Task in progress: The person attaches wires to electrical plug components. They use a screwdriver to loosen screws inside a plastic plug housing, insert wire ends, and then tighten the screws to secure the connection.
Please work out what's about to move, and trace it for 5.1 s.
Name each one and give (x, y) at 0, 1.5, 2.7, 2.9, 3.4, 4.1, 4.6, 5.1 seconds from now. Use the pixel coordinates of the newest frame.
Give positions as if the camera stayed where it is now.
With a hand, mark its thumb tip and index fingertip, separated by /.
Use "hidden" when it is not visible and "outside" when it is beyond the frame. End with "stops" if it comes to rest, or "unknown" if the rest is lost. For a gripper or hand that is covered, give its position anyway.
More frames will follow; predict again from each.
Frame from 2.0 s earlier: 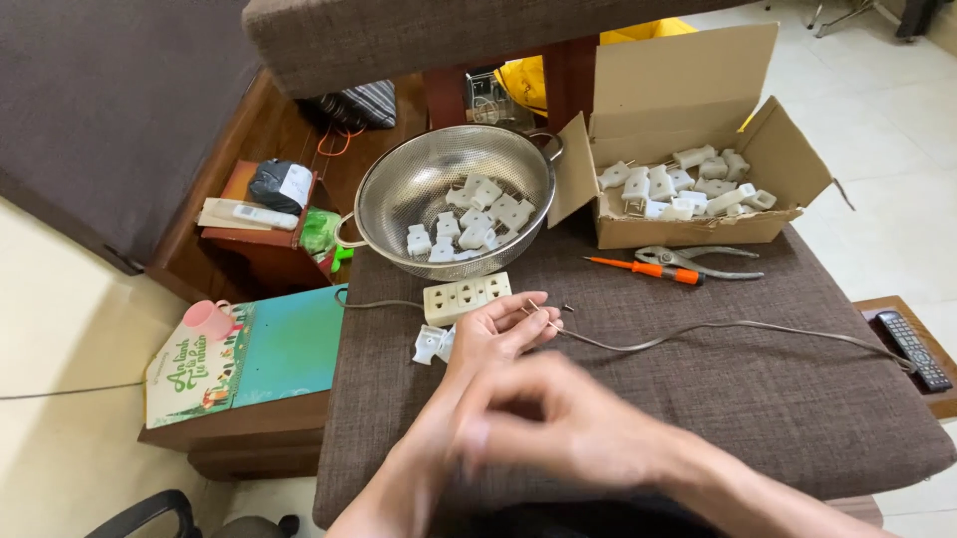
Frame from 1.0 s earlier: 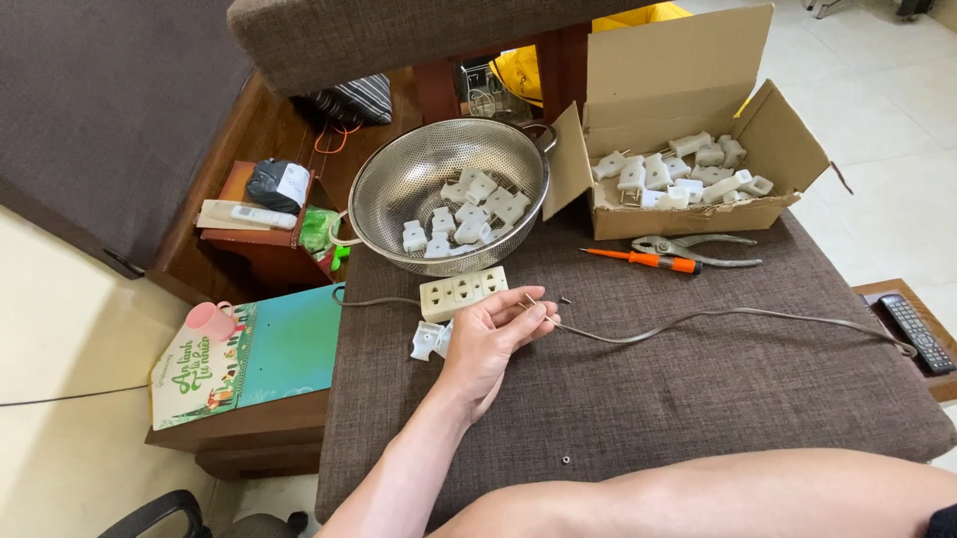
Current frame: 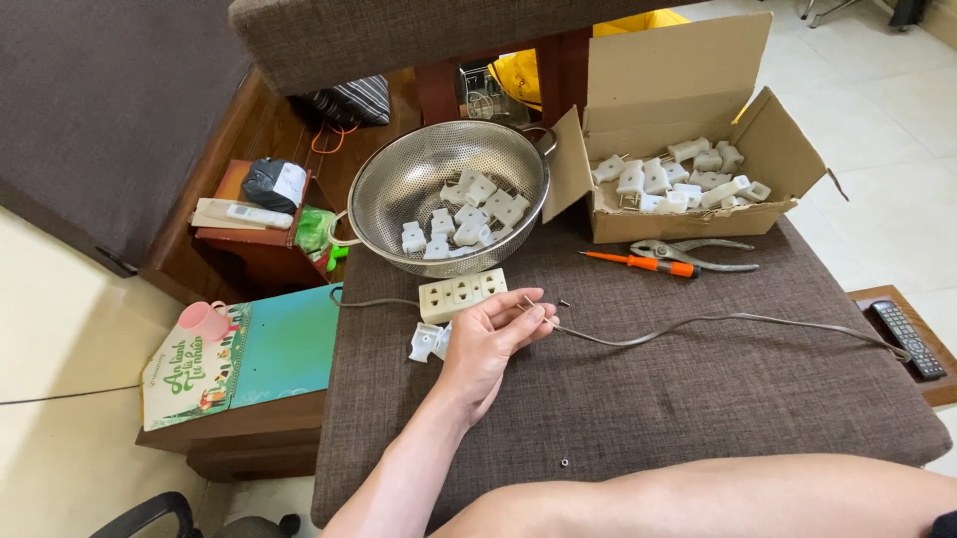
orange screwdriver: (641, 262) (641, 262) (612, 258) (623, 283) (619, 299) (620, 305) stops
right hand: (367, 534)/outside (390, 509)/(374, 524) (652, 265)/(634, 257) (655, 269)/(646, 272) (638, 277)/(644, 284) (634, 279)/(641, 287) (634, 281)/(640, 277) (645, 284)/(647, 268)

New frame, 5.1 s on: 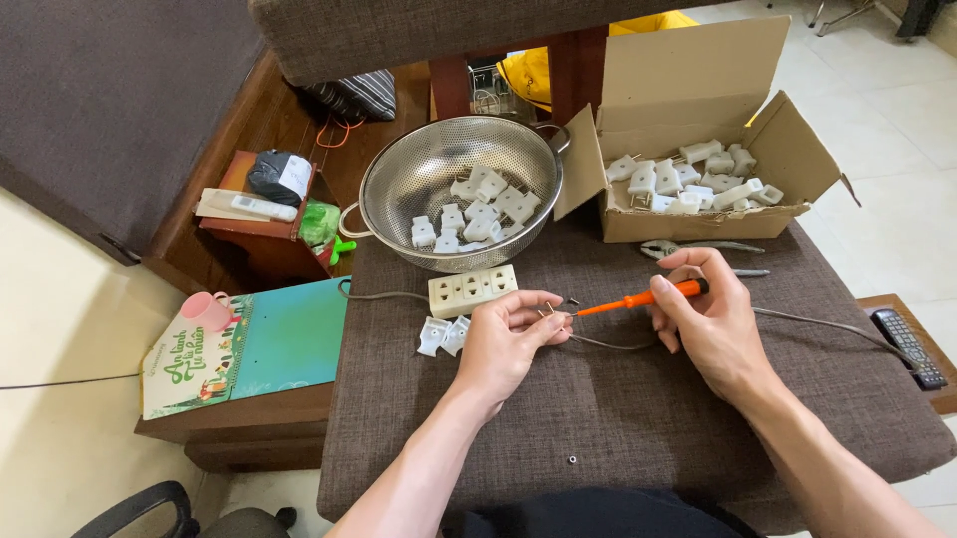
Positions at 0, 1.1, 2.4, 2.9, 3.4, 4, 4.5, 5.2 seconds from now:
orange screwdriver: (637, 300) (634, 297) (634, 299) (633, 300) (631, 294) (656, 273) (670, 392) (651, 397)
grey cord with metal plug pins: (597, 344) (594, 339) (595, 342) (594, 343) (593, 334) (590, 323) (588, 331) (586, 332)
left hand: (563, 317)/(561, 297) (560, 316)/(557, 297) (564, 321)/(563, 300) (563, 322)/(562, 302) (555, 311)/(553, 291) (543, 301)/(537, 285) (546, 300)/(541, 288) (558, 310)/(549, 291)
right hand: (658, 281)/(660, 265) (655, 271)/(658, 286) (650, 287)/(658, 282) (641, 281)/(652, 290) (658, 277)/(656, 283) (706, 259)/(689, 259) (603, 305)/(594, 296) (580, 337)/(571, 329)

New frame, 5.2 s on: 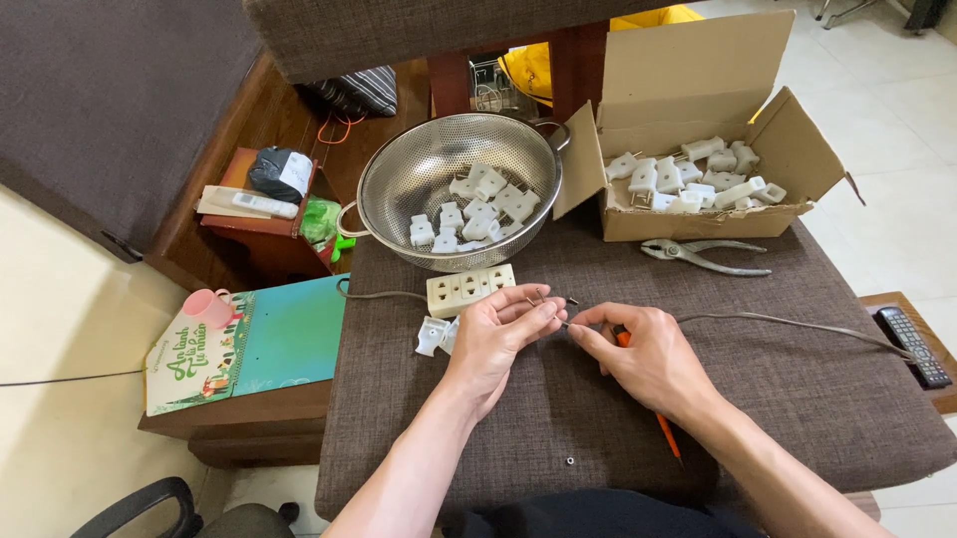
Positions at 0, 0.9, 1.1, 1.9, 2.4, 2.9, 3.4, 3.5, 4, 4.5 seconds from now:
orange screwdriver: (652, 396) (656, 396) (663, 381) (643, 324) (640, 288) (638, 288) (631, 291) stops
right hand: (581, 335)/(571, 327) (593, 312)/(576, 319) (651, 281)/(619, 279) (710, 243)/(667, 270) (665, 261)/(667, 254) (655, 269)/(662, 250) (648, 270)/(652, 251) stops

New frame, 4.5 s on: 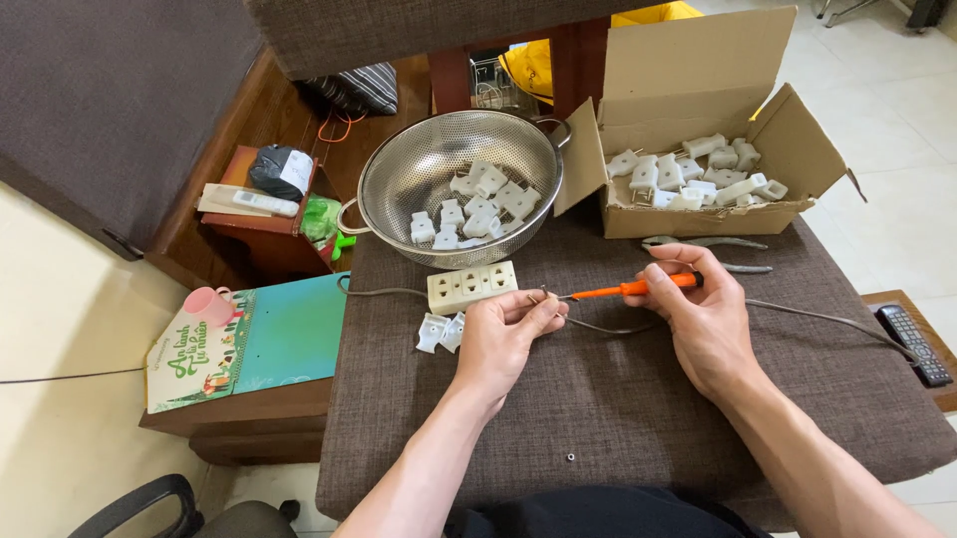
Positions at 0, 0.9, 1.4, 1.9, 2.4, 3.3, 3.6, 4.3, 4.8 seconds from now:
right hand: (648, 270)/(652, 250) (643, 276)/(651, 252) (639, 277)/(648, 250) (642, 278)/(649, 255) (641, 274)/(645, 261) (647, 280)/(647, 271) (646, 283)/(646, 294) (640, 278)/(647, 307) (637, 275)/(643, 306)

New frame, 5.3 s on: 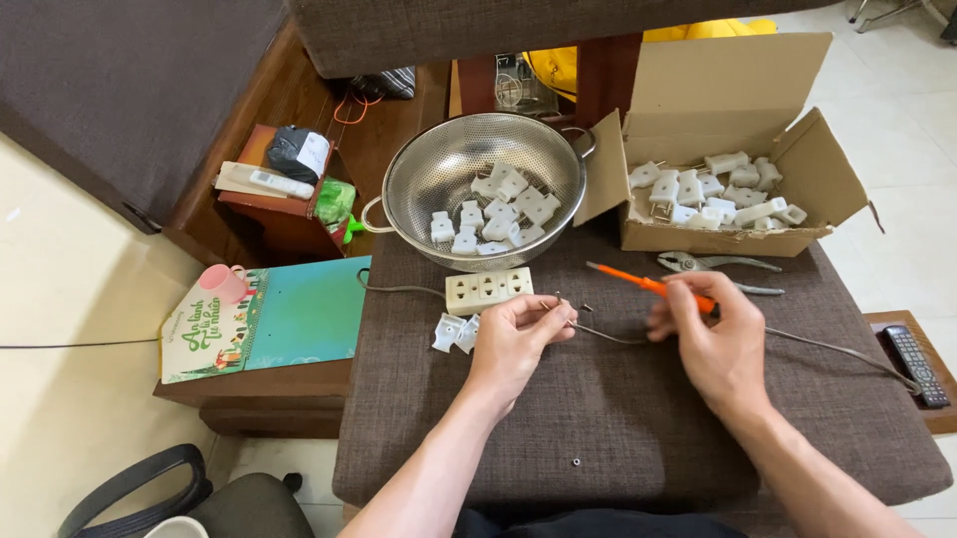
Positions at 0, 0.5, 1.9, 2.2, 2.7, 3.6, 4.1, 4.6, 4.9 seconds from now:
orange screwdriver: (653, 285) (621, 281) (645, 277) (644, 281) (636, 286) (673, 293) (673, 299) (666, 300) (684, 287)
grey cord with metal plug pins: (601, 335) (610, 323) (623, 338) (629, 338) (624, 335) (633, 340) stops
left hand: (571, 307)/(565, 303) (589, 308)/(579, 297) (593, 313)/(591, 298) (597, 310)/(593, 295) (592, 305)/(587, 291) (596, 305)/(590, 291) (595, 306)/(589, 288) (598, 309)/(593, 299) (606, 316)/(596, 298)
right hand: (674, 285)/(663, 278) (630, 291)/(623, 269) (663, 292)/(654, 275) (660, 293)/(652, 276) (651, 298)/(642, 282) (699, 284)/(685, 292) (692, 281)/(685, 300) (677, 287)/(684, 296) (706, 264)/(698, 280)

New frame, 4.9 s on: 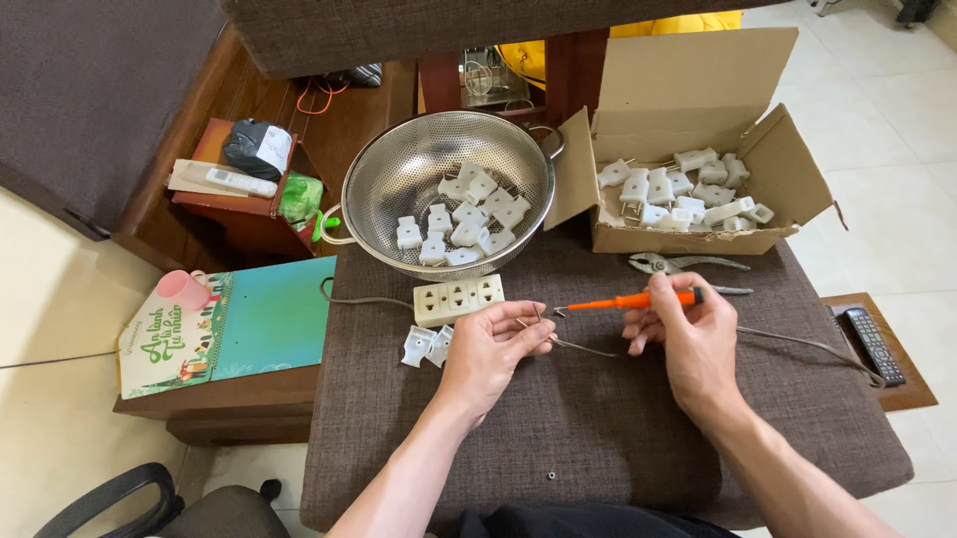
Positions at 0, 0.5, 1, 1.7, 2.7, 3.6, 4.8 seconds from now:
orange screwdriver: (632, 300) (624, 316) (621, 317) (621, 318) (621, 316) (612, 306) (611, 273)
right hand: (654, 277)/(647, 292) (646, 293)/(652, 304) (644, 296)/(650, 306) (637, 296)/(644, 312) (635, 298)/(635, 316) (633, 298)/(625, 299) (635, 309)/(629, 278)

